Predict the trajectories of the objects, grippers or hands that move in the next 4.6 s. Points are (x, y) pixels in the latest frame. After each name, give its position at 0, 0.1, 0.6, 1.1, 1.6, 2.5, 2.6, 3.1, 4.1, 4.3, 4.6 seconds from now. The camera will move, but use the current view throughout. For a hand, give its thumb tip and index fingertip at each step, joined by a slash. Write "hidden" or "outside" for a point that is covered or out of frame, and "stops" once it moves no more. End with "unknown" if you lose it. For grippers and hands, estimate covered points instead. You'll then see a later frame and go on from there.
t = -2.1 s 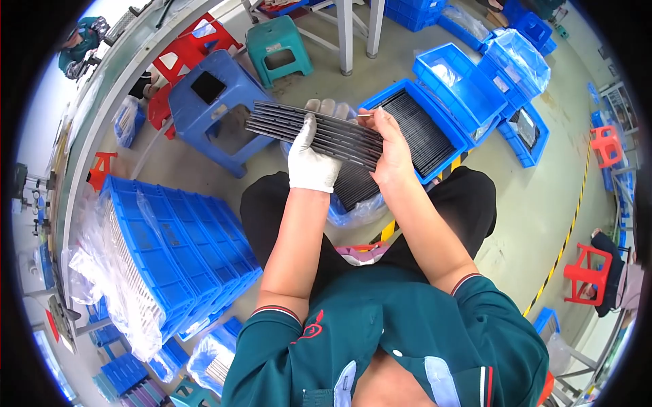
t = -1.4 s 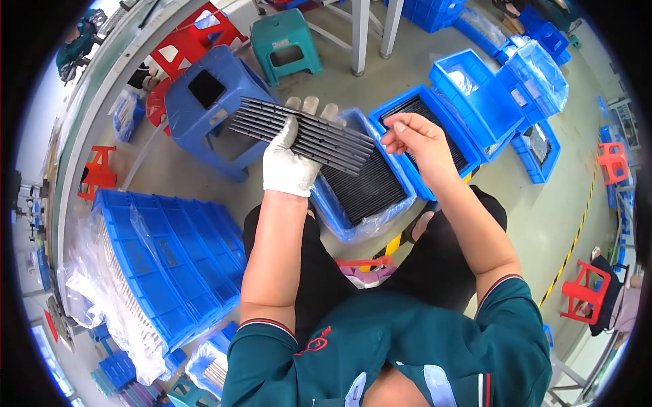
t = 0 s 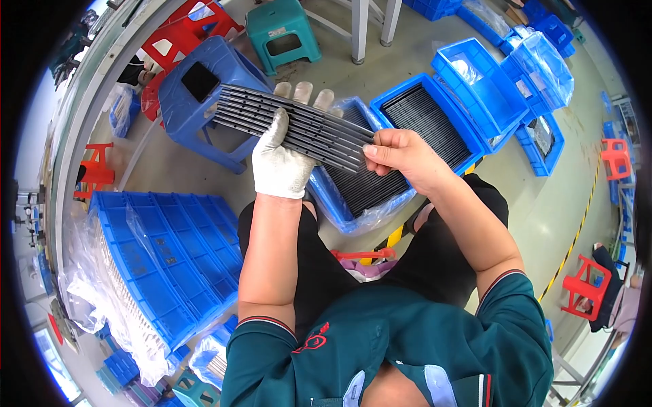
left hand: (278, 111)/(285, 87) (278, 110)/(285, 87) (281, 111)/(285, 85) (286, 110)/(285, 88) (276, 111)/(283, 95) (300, 117)/(299, 109) stops
right hand: (364, 149)/(373, 161) (364, 148)/(374, 161) (356, 165)/(367, 171) (357, 167)/(377, 166) (390, 133)/(378, 130) (364, 150)/(368, 144) (366, 149)/(370, 144) (372, 140)/(373, 135) (365, 150)/(368, 146) (364, 152)/(366, 148) (364, 158)/(362, 154)

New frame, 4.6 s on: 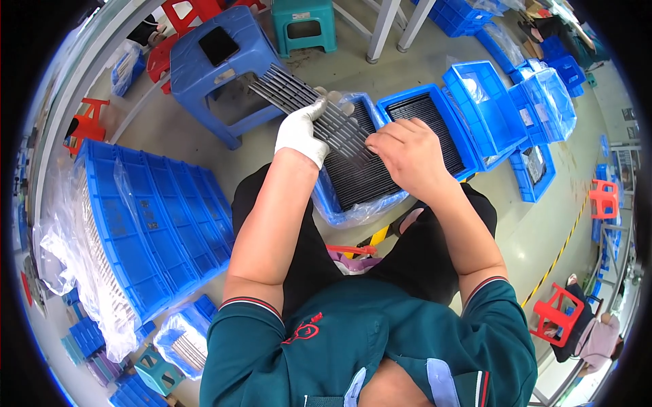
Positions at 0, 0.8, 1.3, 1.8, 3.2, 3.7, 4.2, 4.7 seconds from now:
left hand: (320, 98)/(323, 93) (322, 98)/(324, 93) (319, 98)/(323, 92) (316, 95)/(321, 89) (316, 94)/(320, 82) stops
right hand: (376, 147)/(376, 143) (379, 147)/(380, 143) (376, 147)/(376, 143) (376, 141)/(377, 137) (377, 134)/(377, 129) (380, 134)/(383, 130) (374, 148)/(378, 145) (378, 137)/(382, 134)

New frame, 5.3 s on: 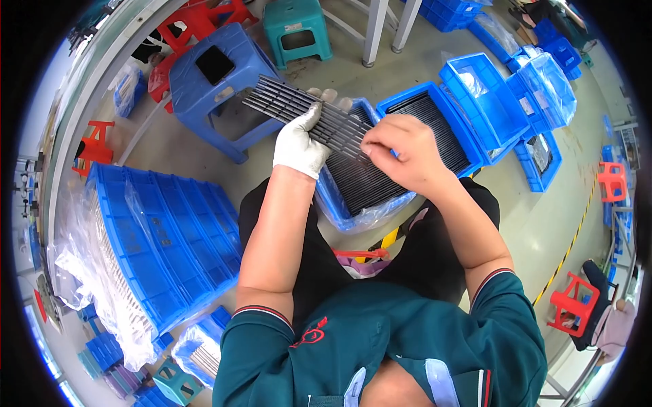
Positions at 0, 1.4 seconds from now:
bundle of black rods: (309, 116) (331, 142)
left hand: (315, 104)/(316, 92) (341, 131)/(343, 130)
right hand: (375, 145)/(373, 143) (423, 113)/(424, 111)

